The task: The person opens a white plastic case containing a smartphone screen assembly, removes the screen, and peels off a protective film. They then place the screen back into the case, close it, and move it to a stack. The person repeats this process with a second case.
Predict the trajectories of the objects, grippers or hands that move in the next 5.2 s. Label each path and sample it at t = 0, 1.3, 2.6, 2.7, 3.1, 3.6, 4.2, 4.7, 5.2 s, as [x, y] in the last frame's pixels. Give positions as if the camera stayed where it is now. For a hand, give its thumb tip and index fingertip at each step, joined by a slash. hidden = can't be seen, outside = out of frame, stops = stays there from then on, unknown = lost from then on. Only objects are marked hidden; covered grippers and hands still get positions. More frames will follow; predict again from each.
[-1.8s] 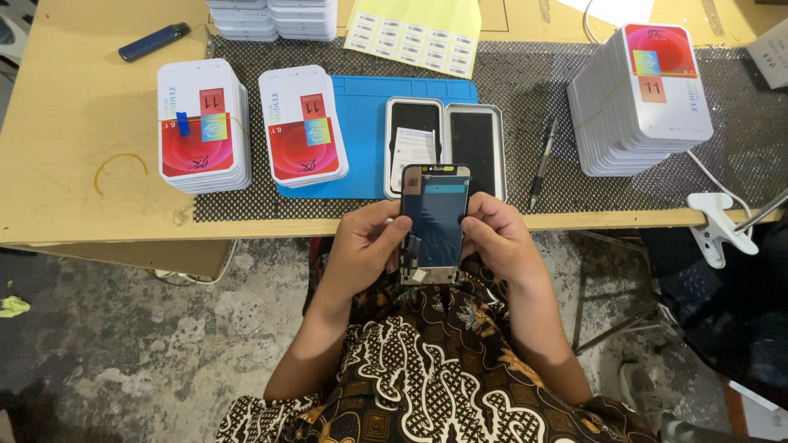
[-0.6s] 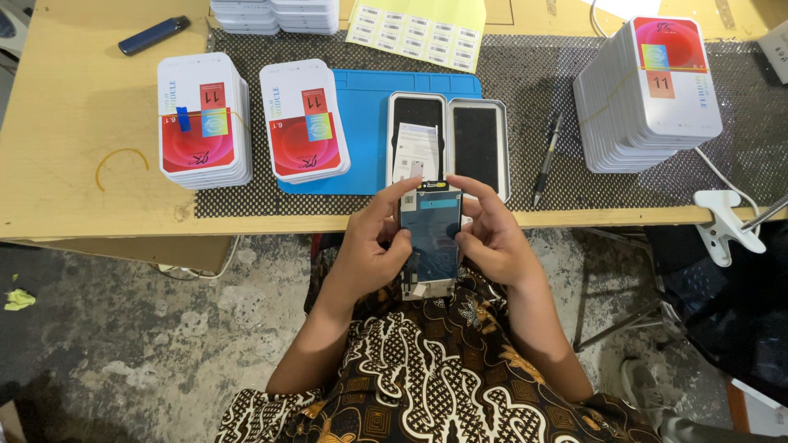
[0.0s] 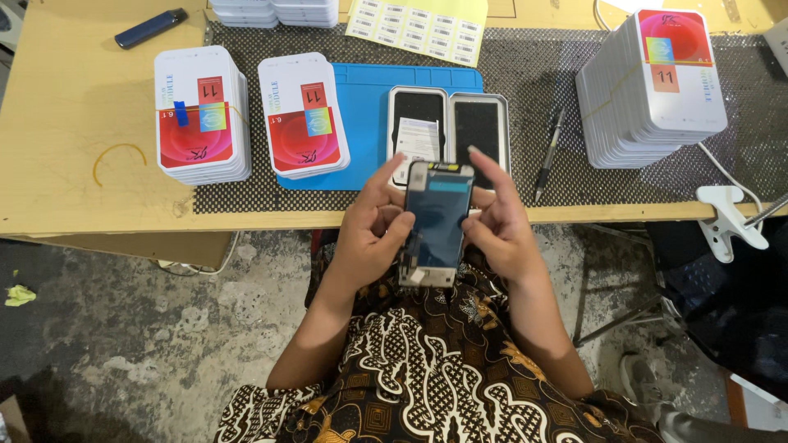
smartphone screen assembly: [436, 223] [476, 182] [462, 165] [463, 166] [460, 171] [455, 177] [440, 182] stops
left hand: [406, 212]/[401, 153] [424, 226]/[444, 232] [428, 222]/[419, 196] [430, 222]/[421, 196] [420, 215]/[417, 192] [406, 213]/[402, 186] [386, 220]/[371, 180] [382, 219]/[369, 181] [374, 210]/[364, 174]
right hand: [460, 219]/[472, 151] [510, 196]/[539, 146] [529, 133]/[533, 136] [532, 136]/[534, 140] [533, 163]/[531, 163] [534, 194]/[529, 200] [526, 215]/[519, 221] [528, 227]/[521, 232] [528, 232]/[518, 234]

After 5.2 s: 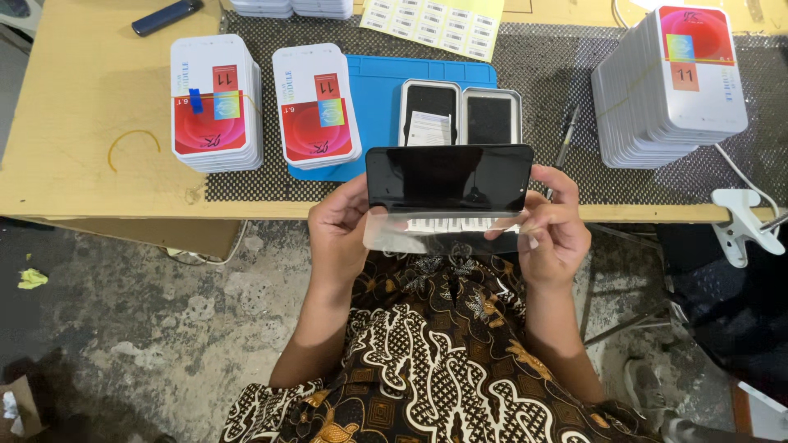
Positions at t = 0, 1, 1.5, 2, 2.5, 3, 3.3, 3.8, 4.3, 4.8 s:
smartphone screen assembly: [449, 180] [457, 185] [457, 191] [460, 195] [460, 203] [454, 210] [456, 212] [466, 211] [471, 211] [465, 214]
left hand: [384, 203]/[376, 167] [397, 210]/[391, 174] [392, 212]/[390, 176] [388, 210]/[392, 177] [391, 212]/[399, 171] [396, 210]/[414, 183] [396, 192]/[414, 193] [401, 194]/[412, 195] stops
right hand: [539, 230]/[529, 231] [547, 198]/[543, 201] [553, 195]/[558, 184] [543, 209]/[568, 197] [531, 219]/[535, 213] [525, 214]/[521, 216] [532, 206]/[528, 213] [546, 195]/[539, 204] [550, 189]/[545, 196] [544, 188]/[540, 199]

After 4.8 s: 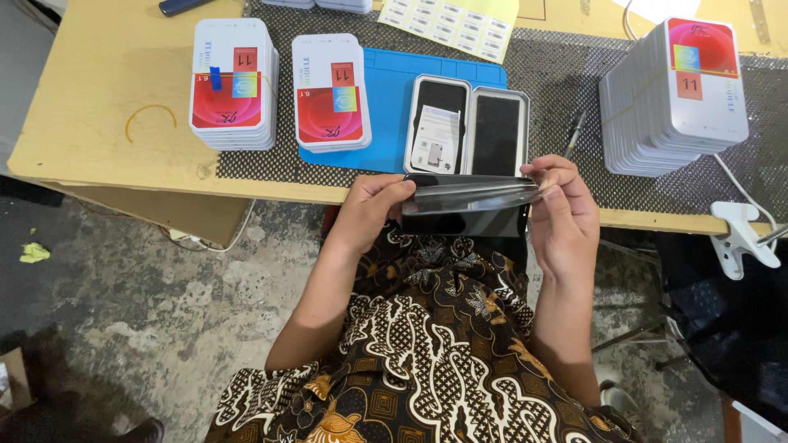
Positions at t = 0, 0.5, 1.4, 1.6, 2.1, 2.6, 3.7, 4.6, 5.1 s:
smartphone screen assembly: [468, 206] [467, 211] [481, 173] [494, 164] [488, 157] [471, 156] [495, 169] [490, 185] [466, 194]
left hand: [412, 183]/[422, 182] [410, 186]/[420, 189] [435, 188]/[448, 179] [451, 196]/[461, 182] [440, 199]/[447, 177] [449, 217]/[440, 192] [463, 233]/[457, 205] [463, 225]/[459, 208] [456, 170]/[464, 169]
right hand: [547, 184]/[542, 193] [555, 215]/[550, 220] [520, 249]/[510, 207] [464, 261]/[468, 186] [592, 176]/[600, 133] [456, 225]/[467, 169] [510, 194]/[509, 165] [498, 209]/[499, 183] [473, 217]/[471, 184]

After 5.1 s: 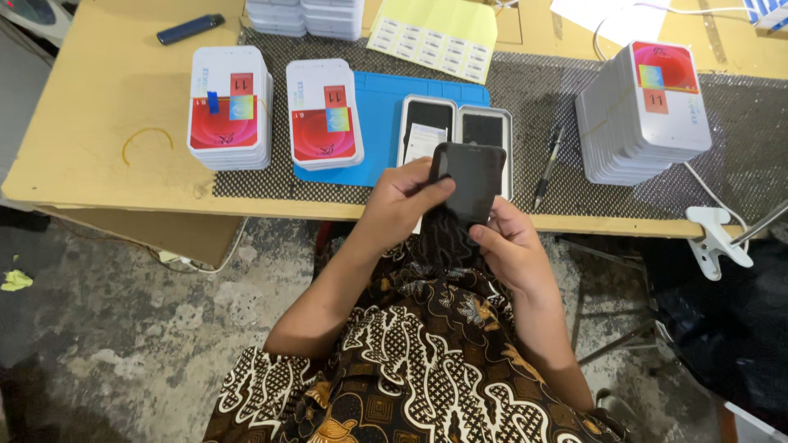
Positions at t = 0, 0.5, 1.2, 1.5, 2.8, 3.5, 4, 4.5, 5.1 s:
smartphone screen assembly: [458, 207] [454, 208] [467, 200] [479, 181] [471, 185] [488, 201] [489, 212] [493, 221] [474, 201]
left hand: [448, 184]/[455, 183] [430, 171]/[430, 192] [396, 156]/[426, 140] [461, 213]/[467, 166] [451, 237]/[459, 186] [461, 255]/[484, 200] [460, 257]/[490, 211] [463, 256]/[496, 217] [448, 249]/[475, 194]
right hand: [466, 228]/[463, 198] [459, 229]/[454, 190] [479, 224]/[477, 192] [481, 213]/[489, 178] [500, 215]/[526, 170] [538, 214]/[552, 179] [547, 209]/[553, 189] [541, 201]/[555, 200] [494, 209]/[502, 212]

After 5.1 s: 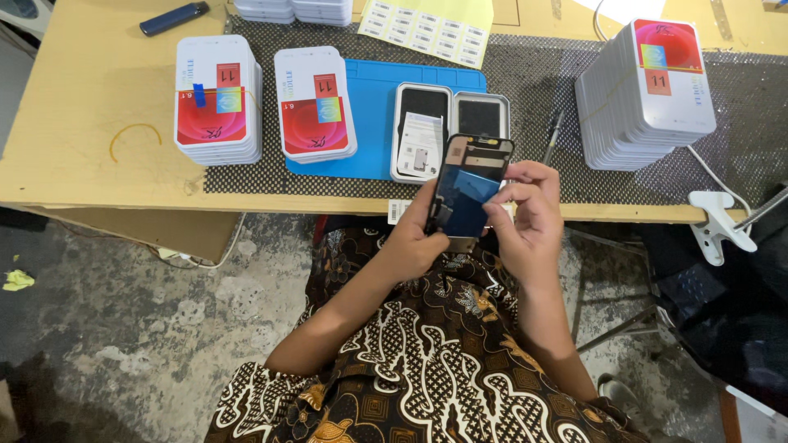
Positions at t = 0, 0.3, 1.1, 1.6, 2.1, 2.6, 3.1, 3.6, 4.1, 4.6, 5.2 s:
smartphone screen assembly: [468, 191] [454, 189] [415, 179] [417, 180] [420, 184] [454, 196] [475, 205] [476, 203] [490, 218] [446, 209] [406, 195]
black and clear pen: [552, 139] [552, 139] [552, 139] [552, 139] [552, 139] [552, 139] [552, 139] [552, 139] [552, 139] [552, 139] [563, 163]
white barcode sticker: hidden hidden [502, 215] [505, 216] [505, 216] [517, 212] [485, 212] [487, 209] [489, 215] [449, 202] [407, 187]
left hand: [443, 240]/[469, 184] [445, 228]/[447, 180] [403, 190]/[405, 165] [408, 193]/[409, 164] [405, 195]/[412, 169] [457, 220]/[461, 184] [462, 229]/[475, 202] [463, 224]/[480, 197] [478, 238]/[497, 215] [448, 237]/[457, 204] [406, 210]/[406, 177]
right hand: [489, 199]/[497, 201] [472, 207]/[480, 211] [507, 228]/[497, 227] [516, 229]/[503, 223] [522, 229]/[506, 218] [524, 229]/[522, 218] [472, 208]/[486, 200] [474, 205]/[491, 199] [489, 207]/[562, 154] [506, 215]/[535, 168] [545, 184]/[553, 162]

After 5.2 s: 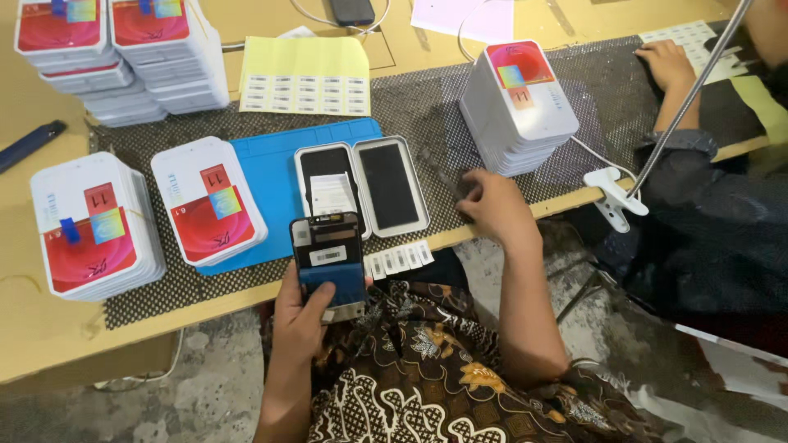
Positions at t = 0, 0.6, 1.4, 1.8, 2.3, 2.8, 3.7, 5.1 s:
smartphone screen assembly: [329, 265] [347, 265] [375, 289] [374, 295] [374, 299] [374, 297] [377, 296] [353, 258]
black and clear pen: [468, 187] [451, 338] [440, 425] [444, 438] outside [433, 429] [462, 419] [455, 168]
white barcode sticker: [327, 256] [345, 255] [372, 281] [373, 285] [371, 289] [371, 287] [373, 284] [351, 243]
left hand: [333, 281]/[325, 246] [339, 297]/[344, 233] [365, 328]/[378, 272] [368, 334]/[381, 277] [364, 339]/[381, 281] [366, 335]/[382, 281] [372, 335]/[387, 281] [347, 279]/[346, 237]
right hand: [460, 207]/[462, 184] [445, 303]/[448, 288] [408, 293]/[428, 289] [408, 301]/[432, 294] [406, 306]/[433, 300] [404, 307]/[428, 299] [410, 298]/[438, 293] [459, 178]/[469, 178]

